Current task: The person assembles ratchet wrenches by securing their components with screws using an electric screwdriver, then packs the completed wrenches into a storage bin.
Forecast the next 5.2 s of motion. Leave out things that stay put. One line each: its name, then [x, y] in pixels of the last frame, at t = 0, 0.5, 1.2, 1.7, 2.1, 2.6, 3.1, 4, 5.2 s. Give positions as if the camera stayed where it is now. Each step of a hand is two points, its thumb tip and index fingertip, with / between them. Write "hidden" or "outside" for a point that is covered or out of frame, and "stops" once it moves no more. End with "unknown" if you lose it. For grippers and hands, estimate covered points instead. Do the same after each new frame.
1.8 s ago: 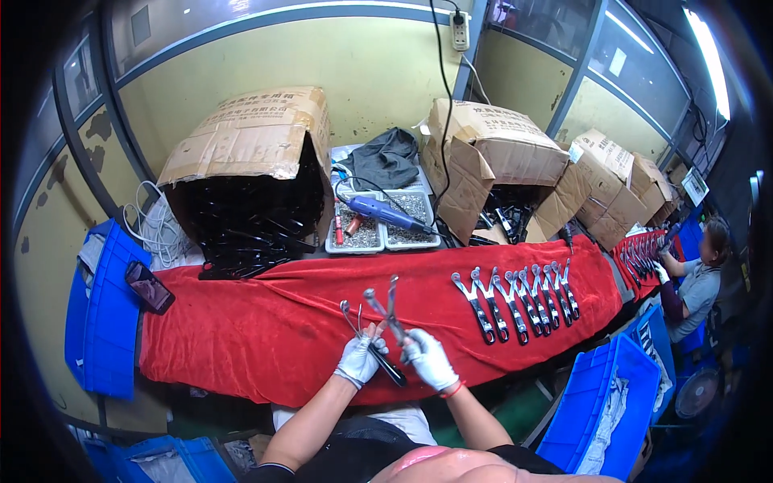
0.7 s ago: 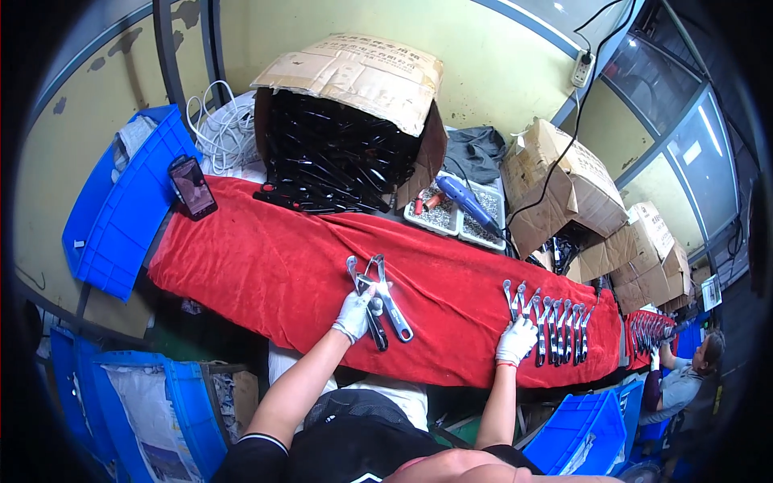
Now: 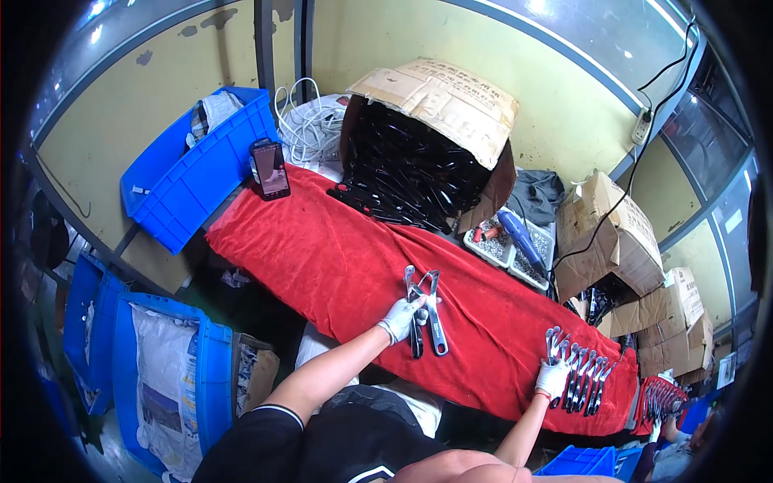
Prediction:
black-handled metal wrench: [414, 320] [417, 319] [417, 321] [413, 322] [405, 323] [148, 415] [176, 429] [163, 444] [163, 444]
black-handled metal wrench: [432, 318] [437, 317] [436, 316] [433, 319] [428, 316] [152, 402] [179, 417] [170, 428] [170, 428]
bunch of black-handled wrenches: [556, 356] [561, 362] [499, 334] [495, 339] [501, 339] [494, 326] [423, 273] [293, 322] [169, 380]
left hand: [427, 297]/[435, 300] [428, 297]/[437, 301] [428, 296]/[434, 301] [423, 296]/[432, 302] [414, 297]/[419, 305] [125, 382]/[134, 392] [154, 416]/[161, 415] [214, 363]/[204, 346] [174, 384]/[154, 388]
right hand: [550, 359]/[563, 357] [556, 366]/[559, 366] [503, 327]/[495, 325] [500, 334]/[492, 326] [502, 331]/[494, 320] [498, 310]/[485, 307] [423, 259]/[414, 248] [301, 320]/[302, 319] [165, 360]/[162, 343]

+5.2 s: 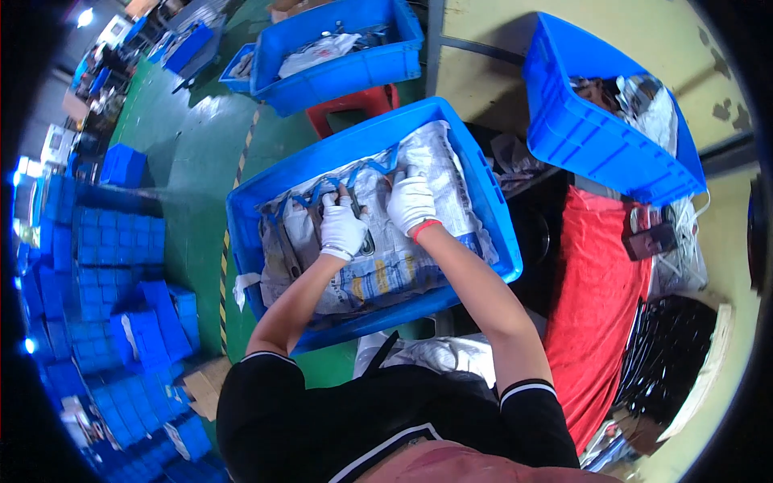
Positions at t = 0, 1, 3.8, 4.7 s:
bunch of black-handled wrenches: [368, 199] hidden [396, 220] [396, 220]
black-handled metal wrench: hidden outside [426, 183] [442, 188]
black-handled metal wrench: outside outside [567, 433] [500, 418]
left hand: [369, 210]/[340, 184] [432, 168]/[423, 142] [422, 206]/[430, 191] [484, 381]/[517, 385]
right hand: [391, 187]/[406, 169] outside [567, 404]/[565, 395] [495, 400]/[496, 375]

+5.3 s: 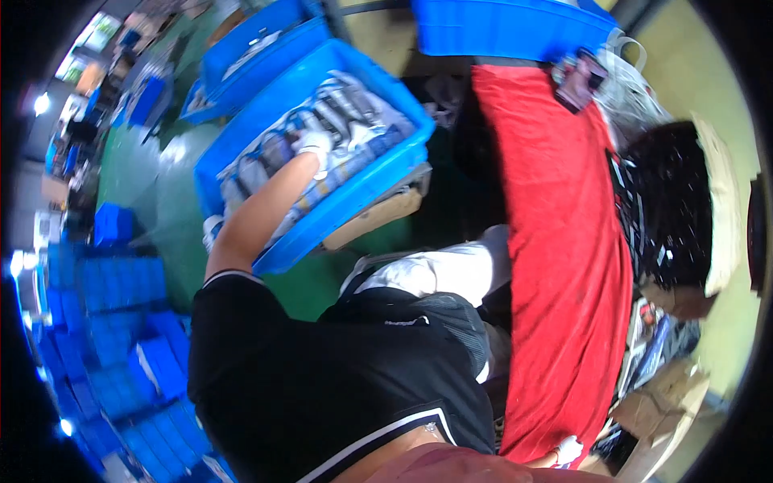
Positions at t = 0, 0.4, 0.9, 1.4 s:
black-handled metal wrench: [316, 127] [355, 109] [393, 157] hidden
black-handled metal wrench: hidden [536, 480] [535, 481] [576, 380]
left hand: [331, 143]/[324, 137] [362, 99]/[345, 77] [577, 376]/[586, 375] [568, 394]/[569, 396]
right hand: [577, 433]/[578, 441] [539, 473]/[556, 481] [547, 479]/[558, 482] [574, 457]/[582, 461]

